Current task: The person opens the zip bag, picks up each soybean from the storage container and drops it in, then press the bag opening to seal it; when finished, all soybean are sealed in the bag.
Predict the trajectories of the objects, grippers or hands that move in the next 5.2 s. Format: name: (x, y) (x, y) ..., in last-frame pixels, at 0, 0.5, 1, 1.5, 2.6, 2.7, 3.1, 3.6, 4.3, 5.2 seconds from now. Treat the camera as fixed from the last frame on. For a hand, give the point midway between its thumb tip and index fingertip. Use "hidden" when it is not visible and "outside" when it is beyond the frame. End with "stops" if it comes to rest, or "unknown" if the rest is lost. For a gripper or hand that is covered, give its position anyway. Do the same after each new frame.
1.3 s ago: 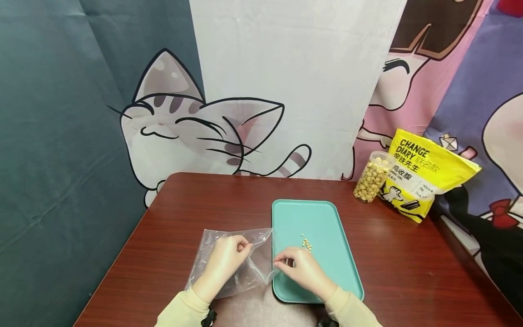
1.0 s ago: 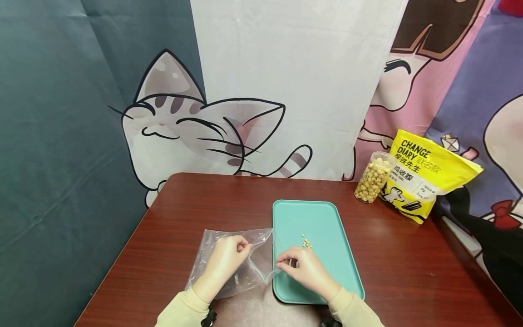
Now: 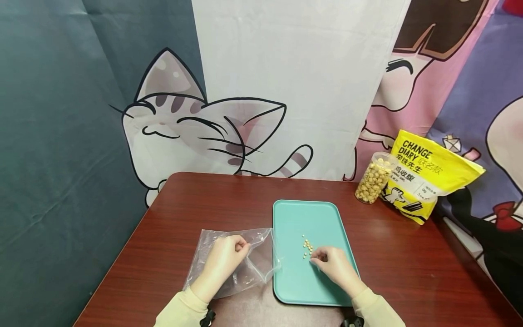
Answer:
small yellow soybean: (311, 260) (311, 260) (311, 257) (311, 257) (281, 259) stops
right hand: (311, 262) (311, 261) (311, 261) (311, 260) (281, 263) (279, 263) (281, 263) (294, 262) (308, 264) (306, 264)

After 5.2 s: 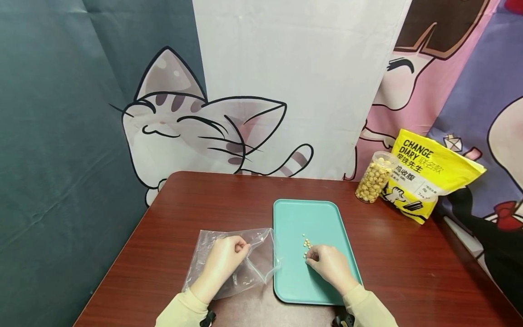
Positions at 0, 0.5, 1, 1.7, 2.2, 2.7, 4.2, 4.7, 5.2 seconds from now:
small yellow soybean: (306, 259) (297, 257) (277, 263) (282, 260) (279, 260) (279, 260) hidden hidden hidden
small yellow soybean: (304, 257) (304, 257) (304, 257) (304, 257) (304, 257) (304, 257) (304, 257) (294, 257) (283, 262)
right hand: (306, 263) (297, 262) (276, 266) (283, 263) (307, 255) (310, 255) (304, 259) (294, 262) (283, 265)

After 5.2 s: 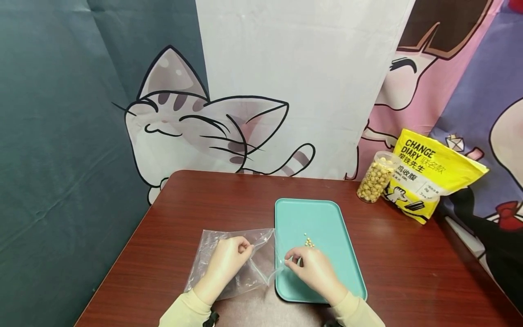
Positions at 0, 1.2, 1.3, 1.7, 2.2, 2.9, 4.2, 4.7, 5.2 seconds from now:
small yellow soybean: (307, 253) (307, 253) (307, 253) (307, 253) (306, 254) (302, 256) (281, 262) (283, 261) (291, 273)
right hand: (285, 264) (303, 257) (305, 256) (306, 257) (305, 258) (303, 259) (281, 266) (283, 266) (302, 257)

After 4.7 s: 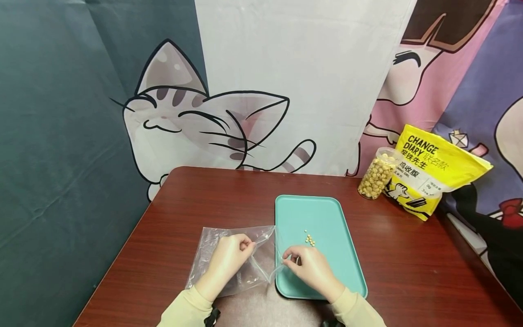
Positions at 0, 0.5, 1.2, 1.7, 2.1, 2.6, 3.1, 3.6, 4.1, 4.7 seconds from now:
small yellow soybean: (283, 260) (291, 272) (307, 293) (307, 293) (307, 293) (300, 291) (296, 276) (283, 263) stops
right hand: (283, 263) (302, 255) (323, 290) (306, 293) (299, 295) (301, 296) (297, 280) (284, 269) (283, 262) (294, 256)

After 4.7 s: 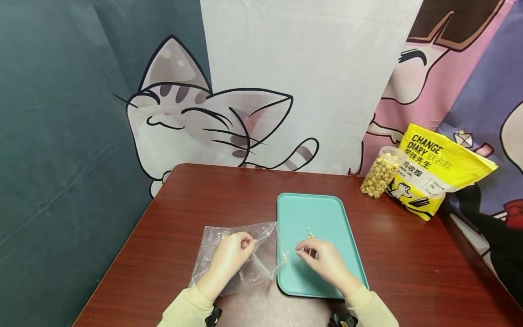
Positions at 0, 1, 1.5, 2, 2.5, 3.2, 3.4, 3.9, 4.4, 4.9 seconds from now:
small yellow soybean: (315, 244) (315, 244) (314, 243) (315, 244) (313, 245) (290, 251) (287, 253) stops
right hand: (297, 254) (317, 247) (314, 246) (315, 248) (313, 250) (290, 255) (287, 257) (287, 255) (300, 248) (323, 239)

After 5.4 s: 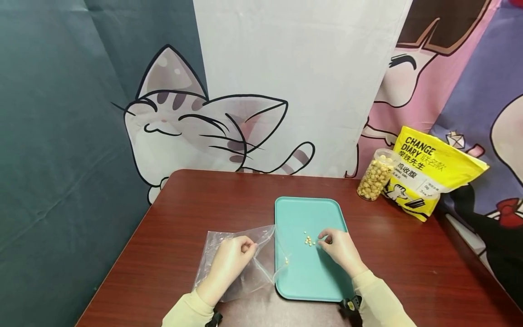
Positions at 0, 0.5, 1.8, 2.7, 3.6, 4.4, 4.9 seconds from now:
small yellow soybean: (314, 243) (312, 243) (293, 244) (280, 251) (286, 262) stops
right hand: (319, 243) (312, 247) (293, 247) (280, 255) (303, 235) (310, 235) (305, 234)

